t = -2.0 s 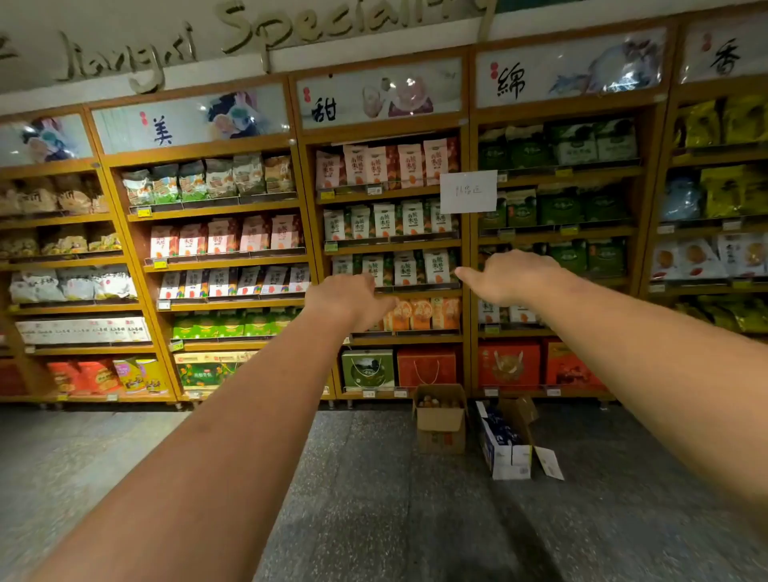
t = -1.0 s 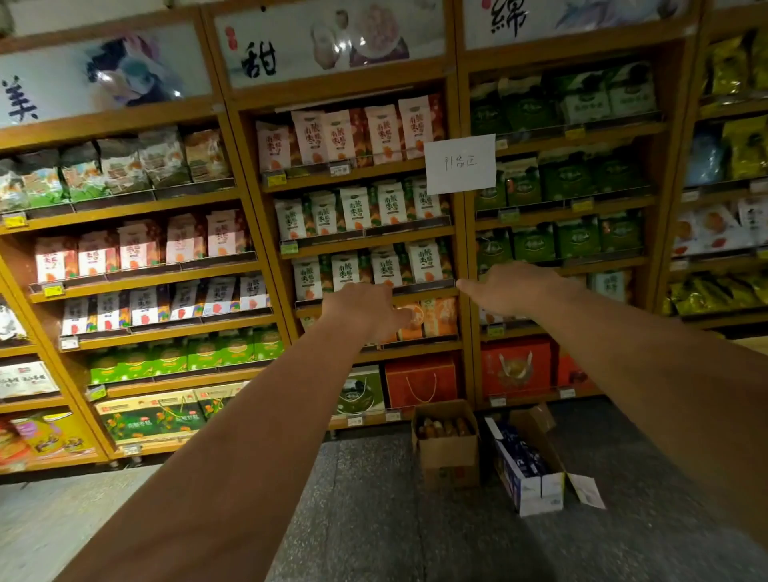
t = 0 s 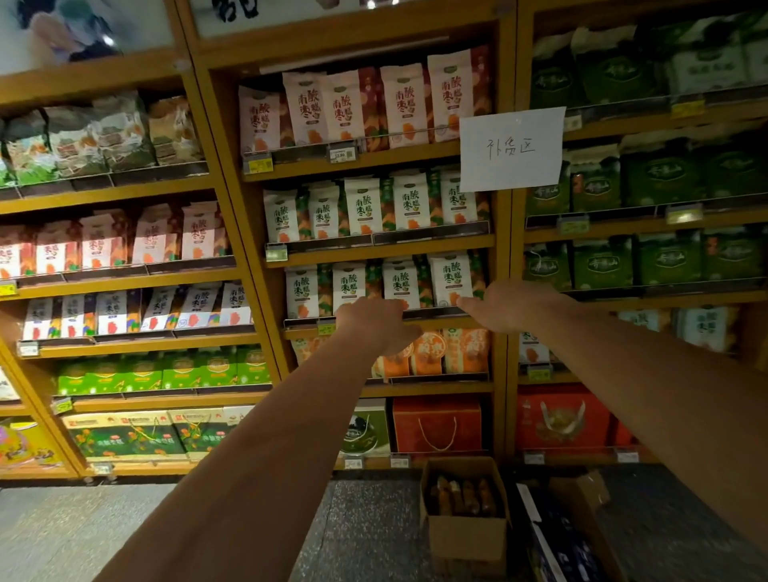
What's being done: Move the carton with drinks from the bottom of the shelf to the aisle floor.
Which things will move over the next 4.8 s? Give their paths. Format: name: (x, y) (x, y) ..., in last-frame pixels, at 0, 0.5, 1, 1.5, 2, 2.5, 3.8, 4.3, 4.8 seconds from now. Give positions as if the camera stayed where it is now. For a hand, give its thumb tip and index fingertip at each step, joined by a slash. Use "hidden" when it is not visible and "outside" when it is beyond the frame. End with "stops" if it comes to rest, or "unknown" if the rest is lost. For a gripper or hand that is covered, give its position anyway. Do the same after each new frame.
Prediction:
brown cardboard carton of orange drinks: (464, 514) (464, 514) (464, 514) (464, 514) (464, 514) (464, 514) (467, 511) (464, 507) (502, 561)
left hand: (422, 326)/(398, 313) (389, 309)/(375, 300) (419, 298)/(405, 295) (439, 303)/(424, 300) (427, 319)/(418, 316) (443, 372)/(437, 376) (419, 495)/(416, 500) (420, 468)/(413, 471) (468, 489)/(462, 489)
right hand: (457, 294)/(492, 295) (420, 285)/(452, 287) (442, 279)/(465, 286) (453, 289)/(471, 298) (438, 310)/(456, 317) (454, 361)/(463, 363) (505, 497)/(515, 504) (507, 501)/(515, 510) outside

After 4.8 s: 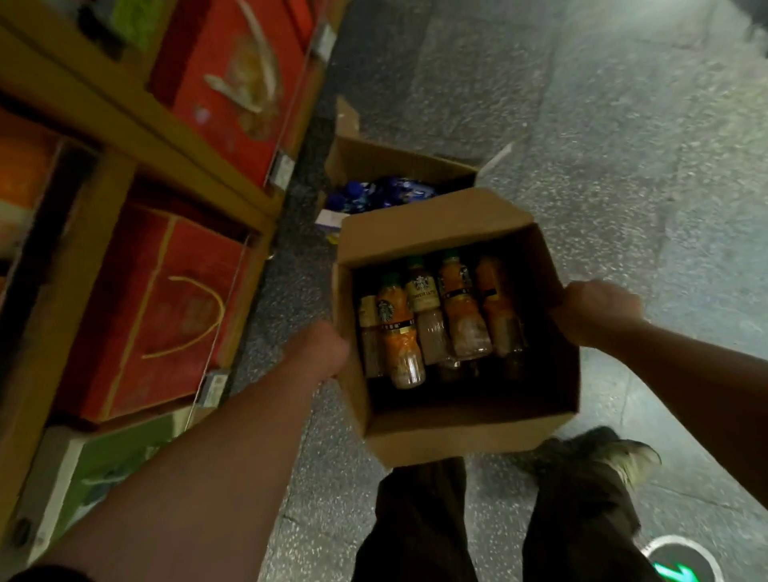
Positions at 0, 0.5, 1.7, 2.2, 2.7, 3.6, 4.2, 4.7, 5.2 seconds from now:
brown cardboard carton of orange drinks: (454, 330) (735, 364) outside outside outside outside outside outside outside
left hand: (345, 342)/(336, 350) (613, 321)/(592, 328) outside outside outside outside outside outside outside
right hand: (561, 302)/(571, 315) outside outside outside outside outside outside outside outside

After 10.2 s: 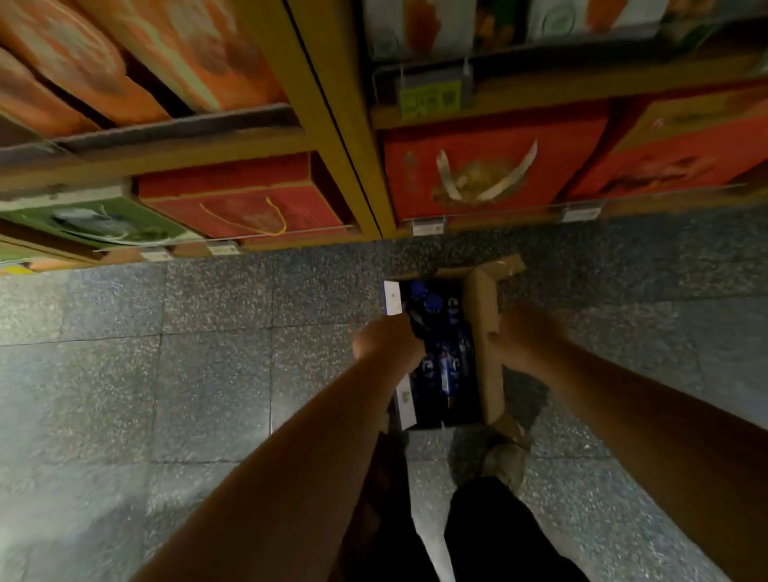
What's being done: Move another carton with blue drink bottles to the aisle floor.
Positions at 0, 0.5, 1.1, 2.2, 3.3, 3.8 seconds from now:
white and blue carton of blue bottles: (446, 350) (440, 347) (442, 353) outside outside outside
left hand: (414, 334)/(402, 333) (405, 340)/(390, 338) (385, 343)/(377, 343) (508, 559)/(507, 535) outside outside
right hand: (487, 335)/(498, 345) (476, 339)/(493, 345) (499, 349)/(506, 358) outside outside outside

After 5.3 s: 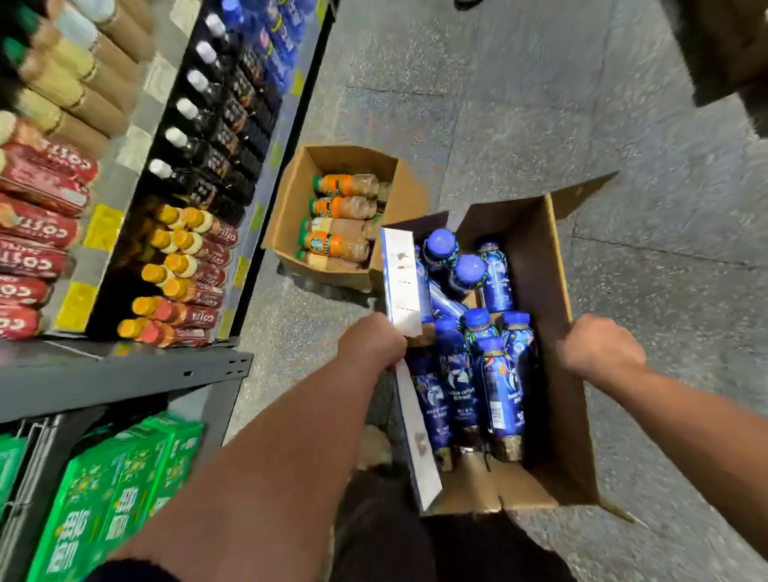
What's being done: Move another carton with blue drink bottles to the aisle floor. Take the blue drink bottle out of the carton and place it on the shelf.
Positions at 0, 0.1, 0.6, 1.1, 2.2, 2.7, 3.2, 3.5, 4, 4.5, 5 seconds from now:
white and blue carton of blue bottles: (486, 358) (503, 322) (533, 152) (523, 60) (395, 98) (384, 94) stops
blue coffee bottle: (458, 384) (458, 384) (458, 384) (458, 384) (458, 384) (458, 384) (415, 134) (404, 107) outside outside outside
blue coffee bottle: (500, 396) (500, 396) (500, 396) (500, 396) (500, 396) (500, 396) (423, 113) (409, 84) outside outside outside
left hand: (396, 341)/(389, 341) (411, 309)/(405, 312) (442, 157)/(431, 166) (445, 101)/(445, 115) (384, 138)/(383, 148) (380, 100)/(377, 102) (395, 125)/(386, 139) (394, 96)/(383, 105) outside outside unknown
right hand: (562, 335)/(578, 335) (577, 290)/(594, 294) (611, 109)/(621, 112) (559, 4)/(572, 8) (403, 57)/(406, 59) (382, 74)/(382, 73) (402, 121)/(396, 122) (401, 84)/(396, 86) outside outside unknown

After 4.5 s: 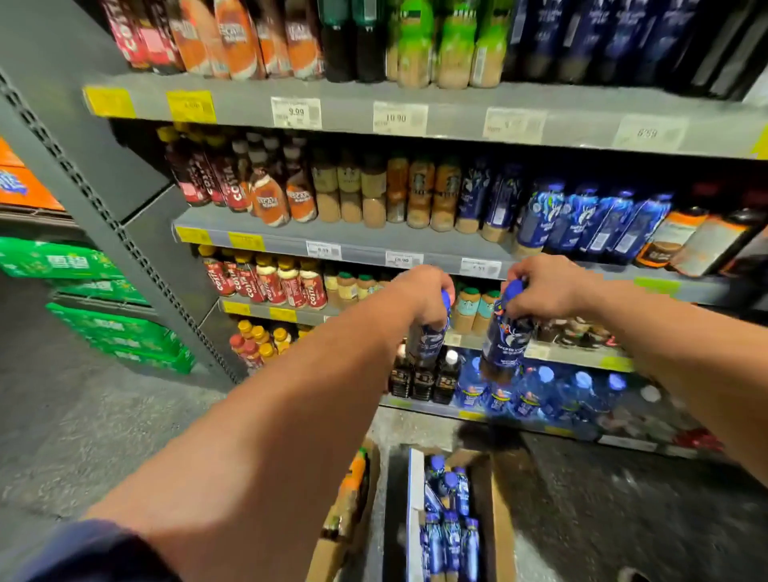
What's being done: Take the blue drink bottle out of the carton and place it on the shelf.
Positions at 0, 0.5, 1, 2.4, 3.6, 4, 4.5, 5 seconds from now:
blue coffee bottle: (430, 332) (467, 251) outside (626, 14) (655, 10) (655, 8) (652, 8) outside
blue coffee bottle: (508, 332) (553, 250) outside (661, 27) (698, 15) (695, 13) (690, 17) outside
left hand: (439, 322)/(448, 306) (487, 222)/(488, 189) outside (608, 98)/(579, 67) (637, 73)/(601, 79) (636, 71)/(605, 79) (634, 71)/(599, 79) (595, 78)/(573, 80)
right hand: (506, 312)/(510, 302) (533, 203)/(556, 190) outside (618, 88)/(646, 76) (662, 82)/(676, 88) (664, 76)/(668, 82) (663, 84)/(666, 92) (649, 72)/(663, 73)

